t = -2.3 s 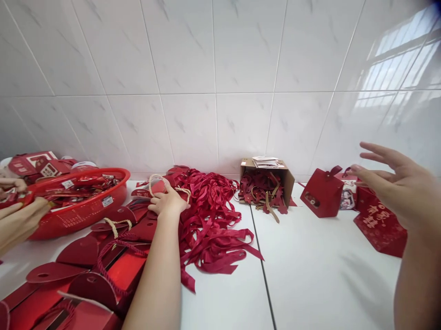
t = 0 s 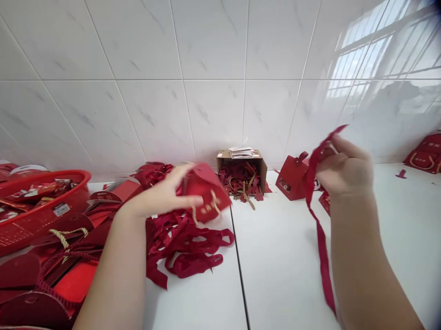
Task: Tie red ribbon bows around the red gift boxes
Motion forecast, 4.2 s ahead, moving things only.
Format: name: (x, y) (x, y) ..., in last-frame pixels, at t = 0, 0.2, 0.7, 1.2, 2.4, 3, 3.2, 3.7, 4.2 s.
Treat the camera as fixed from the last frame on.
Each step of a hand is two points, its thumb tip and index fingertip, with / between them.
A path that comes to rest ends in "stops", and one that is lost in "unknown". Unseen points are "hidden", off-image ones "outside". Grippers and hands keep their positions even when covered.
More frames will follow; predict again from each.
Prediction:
red gift box with gold rope handles: (205, 193) (259, 217) (259, 217) (259, 217) (240, 227) (240, 225) (240, 225) (247, 227) (249, 230)
red satin ribbon: (317, 220) (290, 217) (330, 219) (305, 223) (286, 228) (272, 201) (284, 195) (267, 229) (266, 230)
left hand: (203, 199)/(197, 166) (203, 214)/(202, 190) (141, 157)/(148, 159) (217, 208)/(217, 192) (242, 204)/(241, 208) (233, 211)/(227, 206) (229, 207)/(230, 204) (230, 208)/(235, 205) (231, 211)/(238, 208)
right hand: (334, 137)/(337, 143) (290, 150)/(294, 151) (394, 142)/(389, 139) (273, 190)/(276, 194) (247, 204)/(253, 208) (310, 158)/(306, 166) (371, 154)/(366, 162) (244, 206)/(246, 211) (243, 208)/(248, 213)

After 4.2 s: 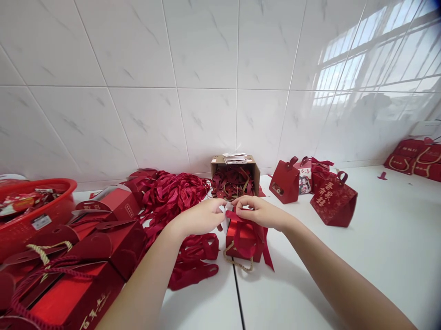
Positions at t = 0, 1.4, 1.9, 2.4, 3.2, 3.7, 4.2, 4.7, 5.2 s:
red gift box with gold rope handles: (243, 236) (247, 236) (245, 247) (245, 247) (245, 247) (245, 247) (245, 247) (245, 247) (247, 262)
red satin ribbon: (260, 235) (257, 220) (254, 223) (254, 225) (251, 224) (243, 223) (242, 222) (235, 220) (231, 220)
left hand: (225, 218)/(232, 214) (208, 188)/(211, 183) (230, 215)/(219, 228) (227, 226)/(214, 237) (215, 226)/(204, 234) (217, 243)/(216, 227) (192, 202)/(194, 205) (203, 178)/(204, 177) (217, 159)/(215, 160)
right hand: (237, 214)/(242, 219) (267, 206)/(270, 222) (256, 221)/(257, 217) (267, 225)/(263, 216) (276, 238)/(272, 238) (270, 214)/(265, 225) (264, 218)/(264, 222) (287, 181)/(286, 178) (289, 157)/(281, 153)

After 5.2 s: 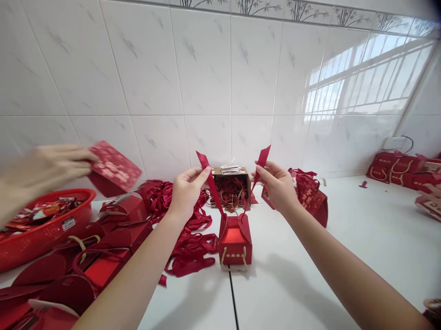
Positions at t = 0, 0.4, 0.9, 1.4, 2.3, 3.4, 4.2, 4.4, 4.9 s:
red gift box with gold rope handles: (235, 243) (229, 265) (228, 267) (228, 267) (228, 267) (229, 259) (234, 262) (234, 261) (232, 271)
red satin ribbon: (222, 209) (218, 215) (228, 197) (226, 205) (230, 215) (229, 243) (233, 245) stops
left hand: (213, 169)/(212, 170) (220, 175)/(223, 175) (230, 196)/(228, 183) (224, 192)/(223, 180) (192, 209)/(197, 205) (223, 242)/(213, 239) (196, 256)/(194, 255) (217, 265)/(217, 277) (225, 243)/(235, 244)
right hand: (258, 167)/(256, 165) (247, 173)/(244, 174) (238, 190)/(231, 193) (242, 203)/(228, 201) (276, 205)/(273, 211) (236, 245)/(236, 225) (260, 239)/(259, 248) (253, 228)/(252, 236) (236, 243)/(236, 252)

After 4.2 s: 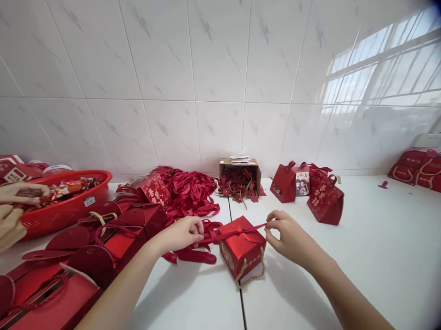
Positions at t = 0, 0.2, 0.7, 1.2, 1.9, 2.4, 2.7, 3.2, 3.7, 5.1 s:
red gift box with gold rope handles: (242, 247) (243, 247) (240, 256) (239, 258) (236, 252) (236, 252) (236, 252) (234, 253) (238, 253) (317, 217)
red satin ribbon: (240, 232) (240, 232) (241, 229) (242, 230) (240, 234) (237, 234) (236, 232) (231, 232) (234, 228) (314, 202)
left hand: (205, 239)/(202, 237) (226, 249)/(225, 260) (234, 230)/(243, 231) (235, 234)/(245, 243) (229, 226)/(225, 237) (220, 222)/(219, 226) (223, 224)/(223, 218) (229, 232)/(221, 237) (226, 224)/(218, 233) unknown
right hand: (269, 228)/(267, 237) (263, 217)/(261, 225) (245, 230)/(244, 239) (249, 241)/(248, 239) (259, 243)/(263, 246) (263, 252)/(269, 256) (263, 248)/(268, 248) (234, 237)/(234, 240) (241, 236)/(240, 239) (190, 309)/(183, 289)

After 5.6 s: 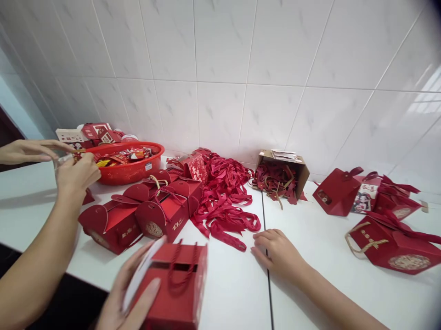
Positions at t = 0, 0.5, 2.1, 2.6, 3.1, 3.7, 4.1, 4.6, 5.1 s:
red gift box with red cord handles: (172, 282) (228, 252) hidden (228, 250) (231, 248) (237, 247) stops
red satin ribbon: hidden hidden (243, 198) (311, 167) (344, 249) (314, 286) (310, 284) (310, 287) (282, 250)
left hand: (154, 278)/(148, 247) (219, 238)/(227, 218) unknown
right hand: (255, 249)/(255, 252) (259, 229)/(241, 225) (249, 198)/(245, 194) (354, 154)/(325, 171) (326, 211)/(312, 194) (271, 242)/(277, 241) (274, 250)/(275, 251) (278, 248)/(286, 250) (277, 250)/(278, 251)

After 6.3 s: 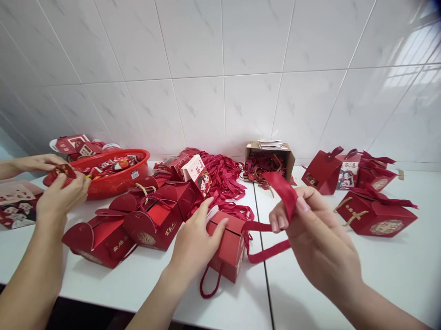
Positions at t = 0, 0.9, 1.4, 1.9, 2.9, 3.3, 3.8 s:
red gift box with red cord handles: (226, 243) (232, 251) (234, 251) (241, 248) (245, 241) stops
red satin ribbon: (265, 240) (273, 248) (284, 242) (289, 239) (274, 247) (272, 244) (255, 228)
left hand: (222, 219)/(214, 198) (211, 232)/(209, 213) (215, 232)/(210, 211) (218, 245)/(216, 217) (231, 215)/(226, 221) (237, 226)/(225, 230) (217, 226)/(202, 239)
right hand: (297, 202)/(293, 212) (224, 213)/(239, 219) (221, 218)/(236, 223) (224, 218)/(240, 224) (260, 216)/(262, 221) (258, 220)/(266, 229) (268, 226)/(276, 225)

